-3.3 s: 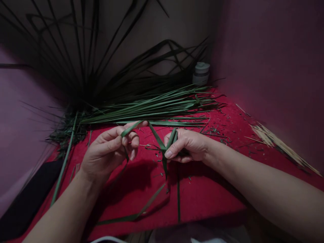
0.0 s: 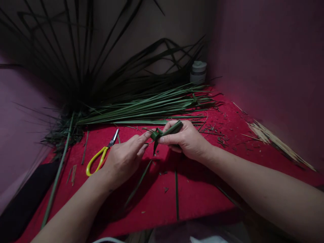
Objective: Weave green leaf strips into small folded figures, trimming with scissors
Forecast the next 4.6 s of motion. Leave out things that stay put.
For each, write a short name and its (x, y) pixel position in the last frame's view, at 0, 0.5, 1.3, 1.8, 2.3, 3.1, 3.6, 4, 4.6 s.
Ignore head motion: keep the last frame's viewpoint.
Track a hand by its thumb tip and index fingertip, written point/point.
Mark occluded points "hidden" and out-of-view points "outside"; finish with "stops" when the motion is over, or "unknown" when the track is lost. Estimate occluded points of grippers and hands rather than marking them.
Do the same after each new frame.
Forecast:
folded green leaf figure with trailing strips: (163, 134) (166, 130) (160, 147) (161, 159) (162, 164) (164, 166) (162, 163) stops
left hand: (145, 147)/(152, 133) (139, 141)/(142, 140) (147, 150)/(151, 151) (151, 165)/(151, 165) (154, 169)/(150, 170) (155, 169)/(151, 172) (155, 168)/(148, 172) (152, 163)/(150, 168) (155, 168)/(152, 171)
right hand: (158, 139)/(166, 137) (162, 138)/(170, 133) (155, 160)/(158, 149) (158, 176)/(158, 161) (162, 183)/(159, 166) (163, 185)/(164, 169) (163, 179)/(156, 170) (164, 178)/(158, 173) (162, 179)/(156, 165)

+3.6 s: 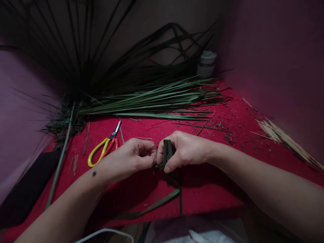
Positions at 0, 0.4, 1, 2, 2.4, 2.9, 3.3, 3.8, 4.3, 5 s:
left hand: (158, 162)/(152, 165) (156, 157)/(153, 161) (159, 162)/(155, 164) (158, 152)/(159, 153) (153, 160)/(152, 161) (156, 164)/(154, 163) (154, 170)/(157, 168) (158, 167)/(160, 163) (158, 167)/(160, 163) (161, 160)/(161, 166)
right hand: (167, 173)/(160, 164) (168, 172)/(161, 166) (166, 173)/(160, 159) (163, 169)/(159, 157) (165, 170)/(160, 156) (166, 173)/(160, 160) (168, 174)/(164, 166) (169, 172)/(164, 166) (170, 171)/(165, 167) (168, 175)/(163, 169)

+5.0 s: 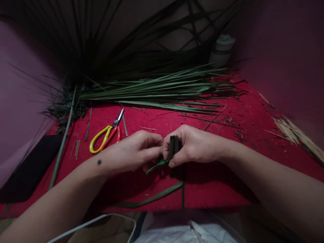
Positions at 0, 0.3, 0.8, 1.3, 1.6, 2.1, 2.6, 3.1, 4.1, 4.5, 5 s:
folded green leaf figure with trailing strips: (172, 151) (173, 138) (171, 133) (169, 140) (169, 140) (168, 141) (172, 133) (173, 123) (174, 124) (173, 129) (173, 129)
left hand: (165, 153)/(164, 158) (160, 147)/(166, 148) (156, 133)/(158, 130) (159, 144)/(154, 147) (160, 143)/(156, 146) (156, 145)/(151, 147) (157, 136)/(162, 134) (162, 136)/(162, 140) (165, 133)/(163, 135) (161, 135)/(164, 131) (163, 136)/(162, 135)
right hand: (172, 168)/(167, 162) (170, 153)/(168, 142) (167, 147)/(165, 140) (169, 146)/(164, 149) (170, 146)/(165, 149) (170, 147)/(159, 148) (168, 144)/(162, 139) (167, 133)/(165, 123) (166, 133)/(164, 116) (165, 138)/(158, 120) (165, 136)/(160, 128)

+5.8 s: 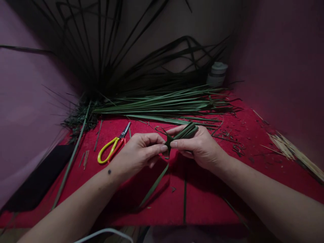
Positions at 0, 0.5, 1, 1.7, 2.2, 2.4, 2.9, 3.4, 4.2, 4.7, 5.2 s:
left hand: (170, 148)/(167, 153) (168, 154)/(165, 162) (170, 148)/(169, 153) (172, 149)/(168, 157) (174, 152)/(170, 160) (173, 150)/(169, 157) (174, 152)/(171, 159) (167, 148)/(173, 144) (173, 150)/(170, 158) (172, 150)/(168, 160) (169, 147)/(166, 156)
right hand: (171, 144)/(168, 135) (170, 143)/(172, 140) (171, 141)/(173, 140) (172, 139)/(179, 144) (172, 138)/(176, 141) (172, 139)/(175, 141) (172, 141)/(178, 144) (170, 141)/(173, 143) (171, 138)/(179, 142) (169, 142)/(174, 142) (170, 146)/(172, 141)

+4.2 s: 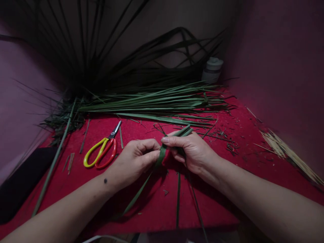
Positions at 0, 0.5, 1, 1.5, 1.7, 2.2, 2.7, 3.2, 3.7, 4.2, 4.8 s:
folded green leaf figure with trailing strips: (169, 142) (169, 138) (168, 139) (167, 137) (167, 136) (168, 135) (168, 138) (167, 138) (165, 144) (166, 145) (170, 142)
left hand: (166, 152)/(162, 160) (164, 152)/(161, 162) (162, 149)/(159, 158) (162, 148)/(159, 158) (163, 150)/(159, 160) (162, 153)/(164, 156) (164, 156)/(160, 167) (156, 150)/(166, 148) (160, 144)/(161, 143) (162, 137)/(161, 141) (146, 124)/(152, 116)
right hand: (163, 140)/(171, 144) (161, 144)/(166, 143) (163, 149)/(164, 143) (162, 143)/(170, 149) (161, 141)/(170, 147) (164, 139)/(171, 143) (164, 139)/(171, 142) (165, 143)/(167, 145) (162, 152)/(166, 154) (160, 153)/(166, 158) (165, 151)/(168, 151)

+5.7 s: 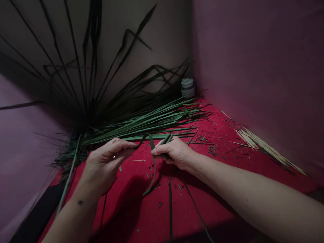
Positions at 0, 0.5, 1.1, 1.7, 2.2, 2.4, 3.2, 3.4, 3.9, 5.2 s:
left hand: (134, 150)/(138, 147) (149, 153)/(150, 150) (152, 148)/(150, 157) (146, 147)/(144, 152) unknown
right hand: (153, 152)/(159, 152) (153, 155)/(163, 155) (157, 153)/(160, 158) (157, 153)/(158, 157) (156, 152)/(153, 156) (156, 152)/(153, 154) (156, 148)/(154, 141) (158, 146)/(156, 138) (156, 151)/(154, 144) (153, 155)/(151, 150)

